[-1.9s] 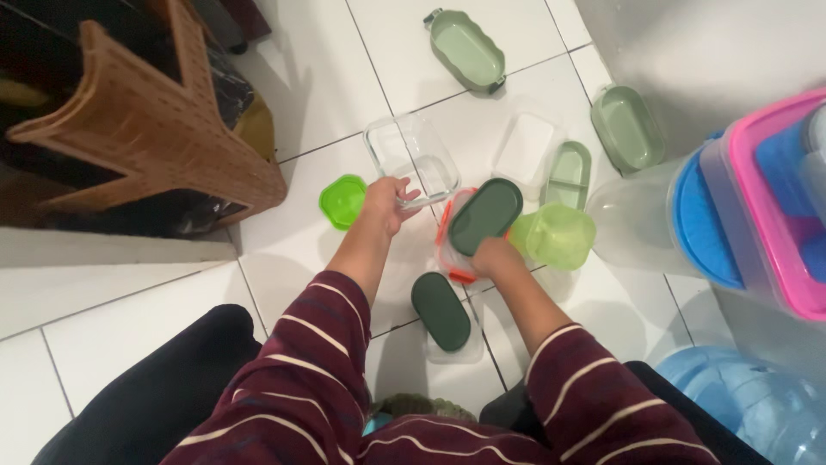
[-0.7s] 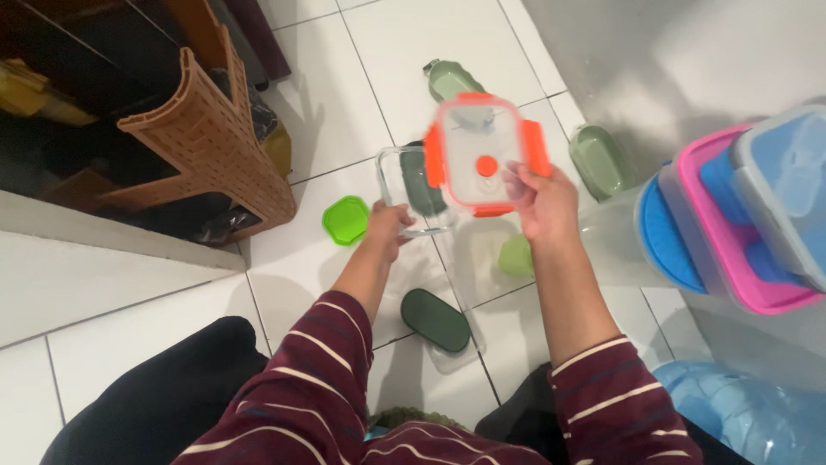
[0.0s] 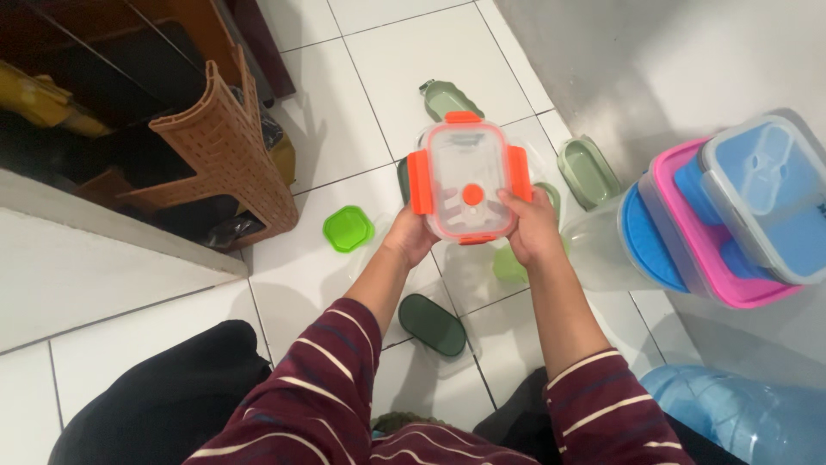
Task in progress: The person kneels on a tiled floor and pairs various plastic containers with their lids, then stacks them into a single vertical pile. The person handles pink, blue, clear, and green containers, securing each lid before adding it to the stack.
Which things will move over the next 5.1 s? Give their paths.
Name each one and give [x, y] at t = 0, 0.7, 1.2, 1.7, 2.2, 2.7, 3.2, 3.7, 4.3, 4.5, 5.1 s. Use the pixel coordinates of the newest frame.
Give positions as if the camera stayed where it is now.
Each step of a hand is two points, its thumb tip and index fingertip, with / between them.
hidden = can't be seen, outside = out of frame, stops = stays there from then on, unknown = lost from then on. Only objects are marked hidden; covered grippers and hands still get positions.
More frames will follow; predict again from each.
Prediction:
clear glass container: [466, 185] [469, 185] [471, 185] [478, 195] [478, 202] [477, 202] [490, 201] [482, 210] [480, 212] [490, 200] [493, 201]
clear lid with orange clips: [467, 180] [469, 180] [471, 181] [479, 191] [479, 198] [478, 199] [492, 197] [482, 206] [480, 209] [492, 196] [495, 197]
left hand: [436, 187]/[453, 187] [417, 169]/[447, 168] [409, 165]/[451, 163] [412, 164]/[454, 169] [455, 175]/[458, 177] [457, 174]/[422, 149] [488, 184]/[462, 186] [503, 187]/[493, 131] [496, 174]/[472, 126] [481, 165]/[464, 148] [478, 165]/[475, 160]
right hand: [506, 191]/[512, 184] [513, 187]/[509, 176] [514, 187]/[509, 181] [504, 197]/[490, 195] [496, 204]/[494, 191] [488, 206]/[490, 191] [501, 208]/[503, 196] [495, 215]/[497, 197] [497, 217]/[499, 197] [519, 194]/[506, 187] [575, 181]/[525, 177]

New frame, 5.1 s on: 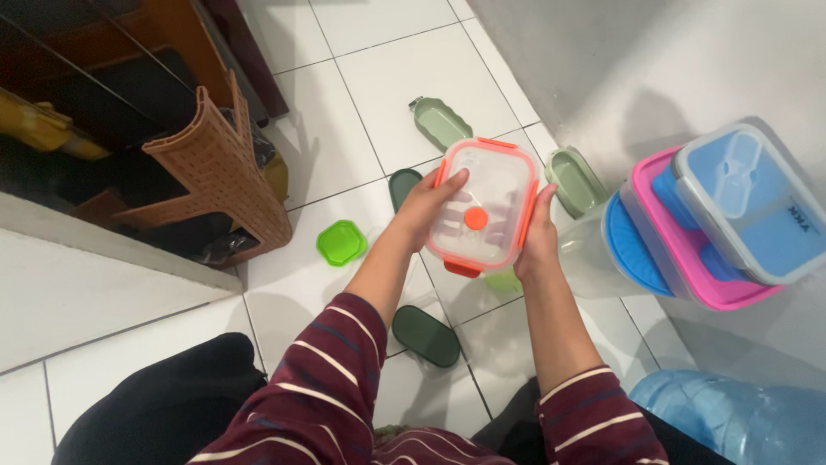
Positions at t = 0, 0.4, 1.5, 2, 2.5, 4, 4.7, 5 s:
clear glass container: [481, 208] [471, 190] [676, 154] [771, 176] [777, 181] [804, 192] stops
clear lid with orange clips: [483, 204] [471, 185] [683, 146] [782, 167] [787, 174] [816, 185] stops
left hand: [464, 173]/[463, 169] [447, 155]/[449, 159] [622, 106]/[596, 115] [719, 144]/[692, 136] [722, 160]/[710, 153] [564, 161]/[547, 150] [460, 176]/[455, 173] [468, 178]/[454, 171]
right hand: [558, 187]/[512, 184] [473, 257]/[503, 171] [709, 187]/[710, 153] [813, 197]/[804, 195] [811, 207]/[816, 197] [620, 193]/[635, 176] [479, 202]/[479, 210] [492, 209]/[495, 212]

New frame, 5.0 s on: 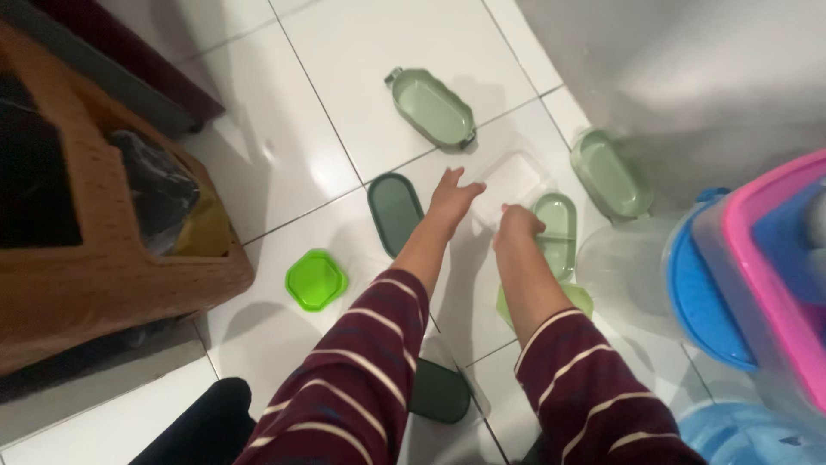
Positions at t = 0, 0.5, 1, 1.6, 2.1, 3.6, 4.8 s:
clear plastic container: [508, 189] [493, 202] [374, 221] [339, 236] [355, 244] [518, 262] [520, 321]
clear plastic lid: hidden hidden [396, 300] [397, 295] [431, 274] [522, 239] [517, 292]
left hand: [482, 185]/[462, 168] [457, 187]/[449, 186] [340, 238]/[332, 229] [319, 261]/[310, 254] [337, 268]/[325, 252] [491, 284]/[464, 232] [498, 323]/[477, 259]
right hand: [511, 207]/[514, 208] [515, 210]/[515, 202] [415, 260]/[421, 252] [411, 318]/[419, 266] [452, 268]/[459, 270] [559, 252]/[554, 240] [559, 300]/[587, 235]

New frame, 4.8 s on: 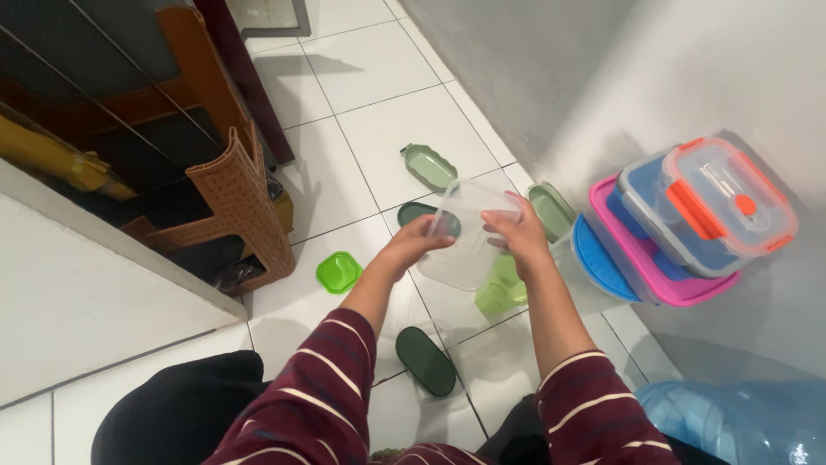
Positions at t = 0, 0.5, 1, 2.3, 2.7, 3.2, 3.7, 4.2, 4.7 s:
clear plastic container: [467, 235] [457, 246] [467, 231] [691, 146] [735, 178] [731, 177] [738, 171] [738, 171] hidden
clear plastic lid: [469, 231] [459, 241] [467, 227] [697, 140] [743, 172] [739, 171] [747, 164] [747, 164] hidden
left hand: [454, 233]/[445, 214] [471, 198]/[471, 191] [464, 196]/[427, 174] [625, 121]/[618, 118] [684, 138]/[668, 139] [685, 137]/[669, 142] [630, 141]/[619, 149] [522, 186]/[523, 186] [424, 290]/[413, 285]
right hand: [486, 217]/[505, 195] [476, 223]/[484, 204] [491, 206]/[500, 201] [717, 173]/[710, 175] [764, 198]/[751, 213] [755, 202]/[746, 205] [794, 246]/[757, 238] [593, 238]/[590, 242] [437, 313]/[446, 308]

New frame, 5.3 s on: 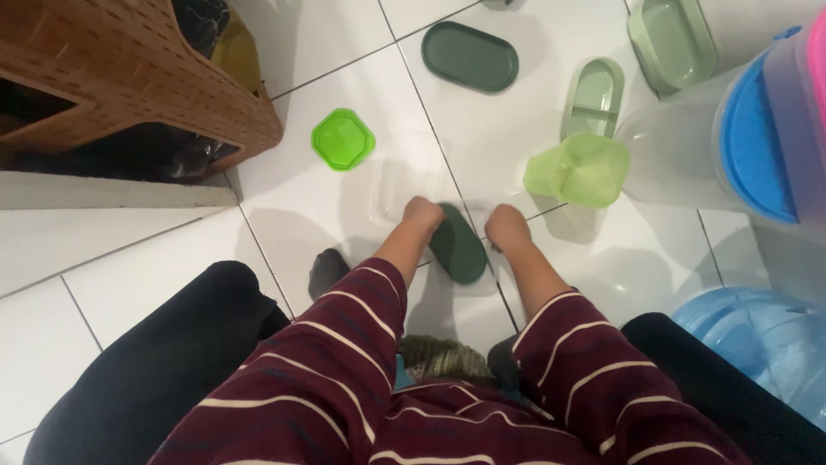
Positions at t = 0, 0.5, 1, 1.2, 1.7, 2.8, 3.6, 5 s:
dark green oval lid: [456, 243] [445, 164] [488, 161] stops
clear plastic container: [472, 252] [499, 172] [511, 74] [483, 89] [417, 171] [466, 96] [490, 97] [505, 136]
clear plastic lid: [405, 181] [405, 181] [405, 181] [405, 181] [402, 186] [456, 109] [493, 111] [525, 169]
left hand: [441, 212]/[437, 212] [402, 164]/[398, 144] [438, 155]/[431, 149] [423, 105]/[414, 98] [377, 165]/[379, 156] [408, 99]/[396, 98] [465, 102]/[452, 72] [499, 49]/[496, 51]
right hand: [494, 226]/[495, 235] [516, 140]/[532, 104] [548, 71]/[570, 22] [527, 78]/[542, 34] [442, 182]/[445, 189] [522, 93]/[548, 69] [536, 111]/[547, 97] [593, 71]/[559, 82]

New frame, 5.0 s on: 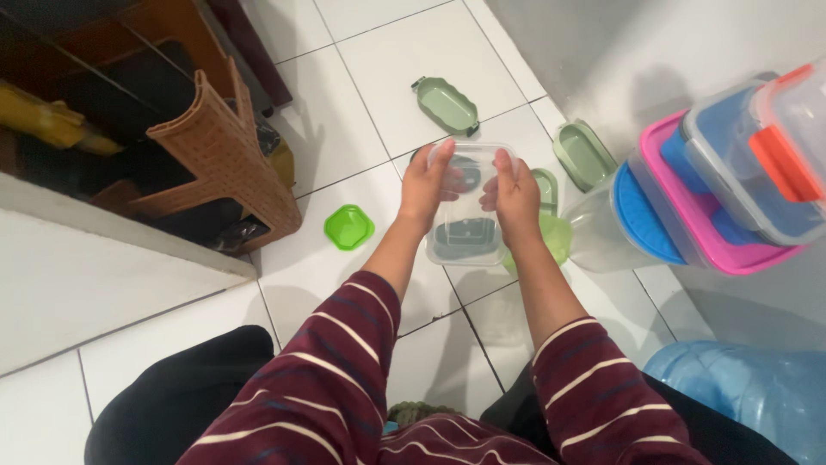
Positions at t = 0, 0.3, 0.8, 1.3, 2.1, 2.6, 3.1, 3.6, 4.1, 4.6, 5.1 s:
clear plastic container: [469, 207] [477, 208] [477, 212] [488, 205] [665, 80] outside outside outside outside outside hidden
clear plastic lid: [469, 201] [478, 203] [478, 208] [489, 201] [675, 72] outside outside outside outside outside hidden
left hand: [449, 143]/[451, 148] [467, 148]/[468, 151] [468, 151]/[469, 154] [454, 142]/[464, 152] [604, 41]/[594, 41] [818, 28]/[789, 7] outside/[810, 20] outside/[808, 27] [634, 47]/[624, 41] [458, 100]/[463, 98] [460, 142]/[460, 138]
right hand: [504, 151]/[492, 164] [497, 142]/[495, 154] [513, 135]/[497, 165] [536, 133]/[506, 167] [736, 103]/[743, 109] outside outside outside [793, 81]/outside [532, 141]/[547, 128] [523, 171]/[539, 165]

